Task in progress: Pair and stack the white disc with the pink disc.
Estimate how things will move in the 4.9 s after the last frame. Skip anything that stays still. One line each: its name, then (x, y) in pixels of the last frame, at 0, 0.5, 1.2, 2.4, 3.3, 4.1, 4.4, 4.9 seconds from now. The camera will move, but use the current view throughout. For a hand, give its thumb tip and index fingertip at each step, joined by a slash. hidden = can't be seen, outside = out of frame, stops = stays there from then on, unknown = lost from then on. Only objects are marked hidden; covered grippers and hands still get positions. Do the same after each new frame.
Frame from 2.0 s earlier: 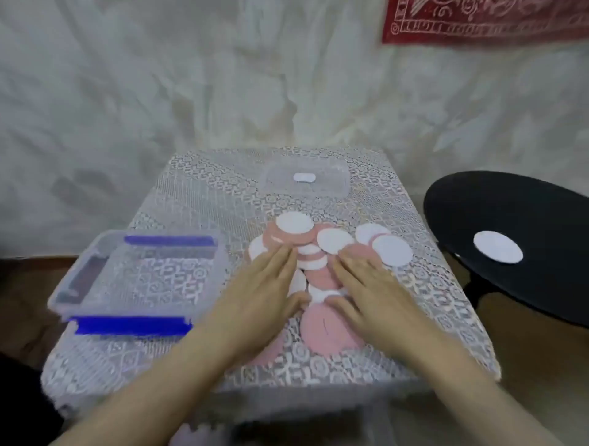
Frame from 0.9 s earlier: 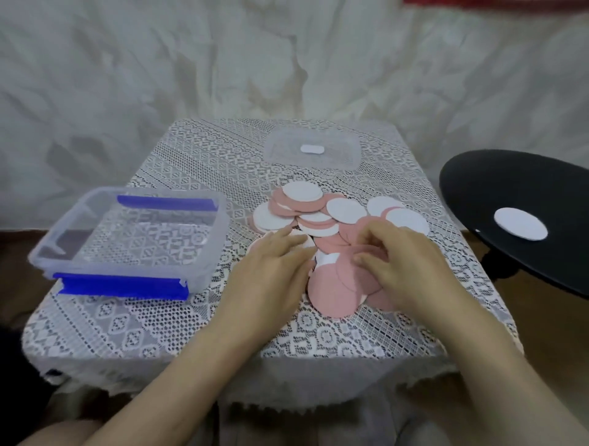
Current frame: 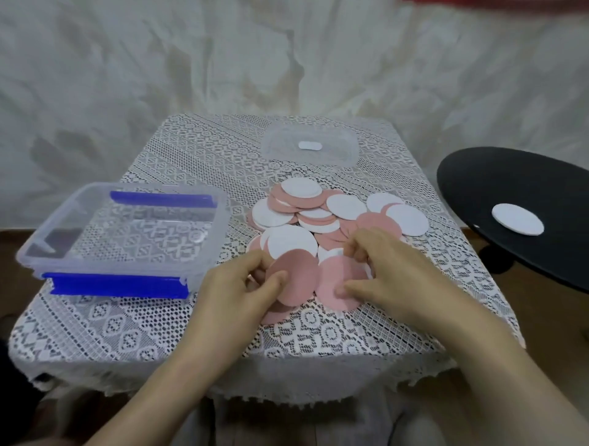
pink disc: (341, 282) (337, 257) (306, 277) (294, 270) hidden hidden hidden hidden
white disc: hidden (348, 290) hidden (350, 270) (318, 285) (300, 270) (299, 271) hidden
white disc: hidden hidden hidden hidden hidden (350, 268) (355, 254) (323, 282)
left hand: (282, 275)/(278, 289) (271, 266)/(281, 284) (295, 273)/(305, 265) (278, 266)/(297, 254) (321, 283)/(329, 261) (295, 269)/(304, 239) (290, 265)/(309, 237) (324, 280)/(334, 245)
right hand: (331, 290)/(345, 262) (352, 249)/(354, 262) (327, 267)/(318, 265) (354, 257)/(367, 256) (326, 280)/(329, 273) (344, 275)/(355, 245) (363, 247)/(372, 257) (333, 278)/(332, 268)

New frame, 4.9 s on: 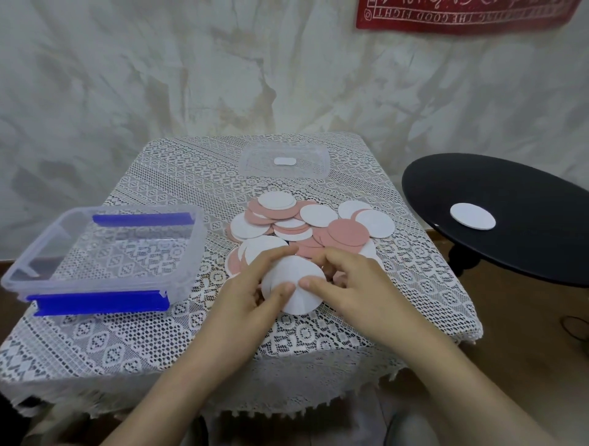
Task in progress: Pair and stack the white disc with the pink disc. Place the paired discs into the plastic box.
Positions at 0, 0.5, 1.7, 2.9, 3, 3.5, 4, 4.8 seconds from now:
white disc: (294, 284) (308, 287) (242, 280) (124, 230) (121, 228) (103, 259) (101, 260) (106, 257)
left hand: (294, 282)/(301, 250) (302, 289)/(314, 270) (244, 281)/(238, 278) (105, 226)/(113, 203) (95, 220)/(99, 198) (43, 248)/(35, 219) (46, 257)/(40, 223) (53, 235)/(55, 217)
right hand: (302, 279)/(303, 271) (321, 288)/(323, 287) (259, 282)/(253, 280) (149, 223)/(140, 214) (146, 222)/(135, 214) (127, 242)/(114, 238) (108, 277)/(115, 252) (104, 238)/(117, 231)

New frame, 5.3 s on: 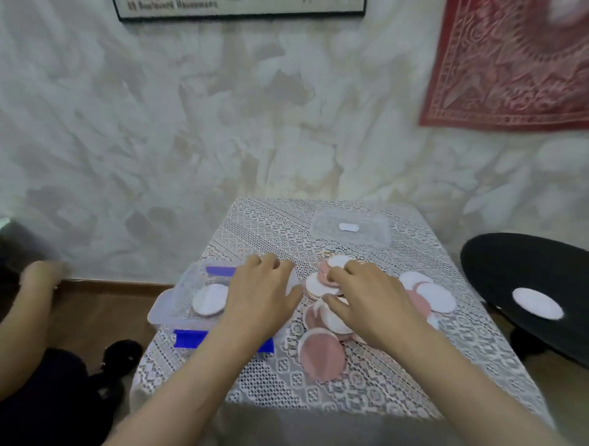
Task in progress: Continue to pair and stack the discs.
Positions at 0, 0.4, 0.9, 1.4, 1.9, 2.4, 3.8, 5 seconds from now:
white disc: hidden (381, 332) (381, 332) (352, 335) (352, 318) (349, 347) (316, 363) hidden
pink disc: hidden hidden hidden hidden hidden hidden (349, 347) (326, 359)
left hand: (299, 285)/(286, 274) (361, 324)/(349, 303) (351, 332)/(341, 309) (346, 354)/(352, 333) (334, 357)/(345, 332) (342, 355)/(334, 336) (307, 347)/(312, 361) (315, 348)/(332, 340)
right hand: (322, 287)/(328, 273) (388, 324)/(389, 313) (387, 316)/(391, 316) (353, 330)/(357, 319) (366, 315)/(376, 321) (361, 335)/(361, 337) (362, 337)/(364, 349) (368, 338)/(360, 344)

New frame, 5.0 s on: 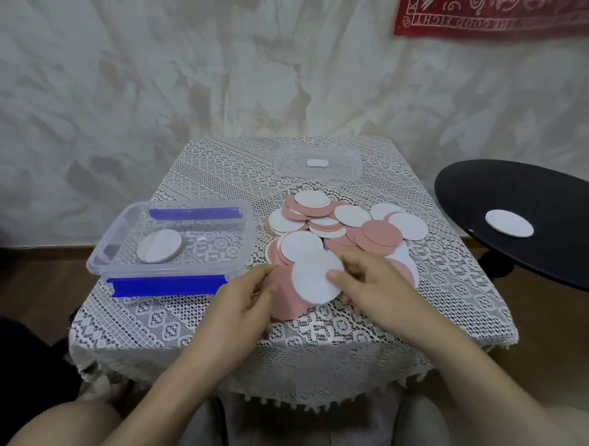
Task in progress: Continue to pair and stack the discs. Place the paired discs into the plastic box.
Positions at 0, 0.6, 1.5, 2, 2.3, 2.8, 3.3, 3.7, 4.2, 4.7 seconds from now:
white disc: (318, 277) (301, 294) (243, 281) (172, 254) (142, 230) (151, 243) (155, 242) stops
left hand: (273, 284)/(290, 273) (299, 290)/(302, 274) (243, 281)/(243, 280) (146, 251)/(146, 247) (103, 231)/(108, 229) (111, 244)/(104, 216) (111, 253)/(107, 221) (116, 236)/(109, 216) (210, 217)/(201, 203) (330, 252)/(323, 240)
right hand: (331, 268)/(322, 275) (310, 292)/(315, 293) (264, 275)/(255, 261) (193, 242)/(185, 233) (165, 221)/(160, 215) (145, 263)/(164, 237) (167, 248)/(160, 228) (160, 245)/(162, 230) (230, 221)/(244, 202) (358, 255)/(364, 238)

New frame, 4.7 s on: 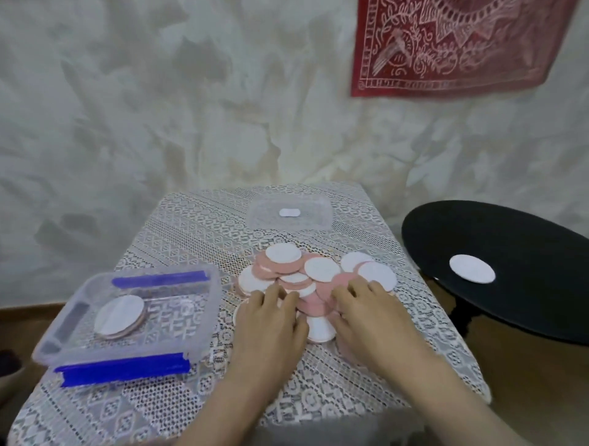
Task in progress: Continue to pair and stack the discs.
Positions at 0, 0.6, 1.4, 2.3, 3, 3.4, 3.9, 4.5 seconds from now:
pink disc: (364, 334) (364, 334) (340, 329) (278, 328) (281, 325) hidden hidden hidden
pink disc: (348, 281) (348, 281) (348, 281) (335, 293) (325, 301) (291, 328) (284, 327) hidden
pink disc: hidden hidden hidden hidden hidden (333, 291) (344, 302) (286, 349)
left hand: (299, 315)/(293, 300) (300, 322)/(293, 305) (292, 339)/(291, 318) (266, 321)/(275, 317) (259, 329)/(281, 297) (279, 327)/(290, 299) (271, 323)/(284, 298) (283, 341)/(291, 312)
right hand: (326, 317)/(332, 297) (352, 344)/(352, 309) (336, 319)/(336, 306) (331, 308)/(328, 302) (328, 299)/(337, 314) (309, 314)/(308, 318) (342, 301)/(359, 289) (300, 336)/(302, 321)

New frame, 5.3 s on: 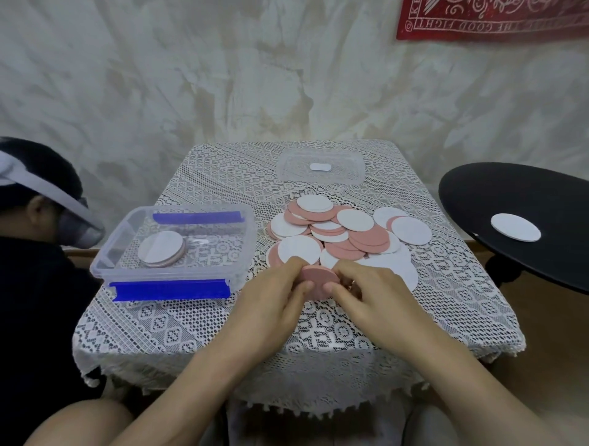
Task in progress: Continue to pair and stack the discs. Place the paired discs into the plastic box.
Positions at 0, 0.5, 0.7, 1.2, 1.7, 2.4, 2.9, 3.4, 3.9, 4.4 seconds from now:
pink disc: (317, 282) (302, 268) (273, 257) (175, 239) (158, 247) stops
left hand: (312, 282)/(306, 284) (298, 267)/(295, 271) (271, 256)/(272, 252) (153, 236)/(157, 224) (110, 239)/(113, 219) (112, 242)/(107, 217) (119, 233)/(116, 220) (232, 204)/(226, 185) (329, 252)/(323, 243) (333, 258)/(323, 243)
right hand: (326, 283)/(337, 291) (318, 271)/(315, 261) (292, 259)/(288, 255) (198, 234)/(192, 223) (167, 239)/(167, 228) (158, 256)/(166, 239) (158, 242)/(170, 230) (261, 209)/(267, 201) (369, 246)/(372, 238) (373, 273)/(368, 242)

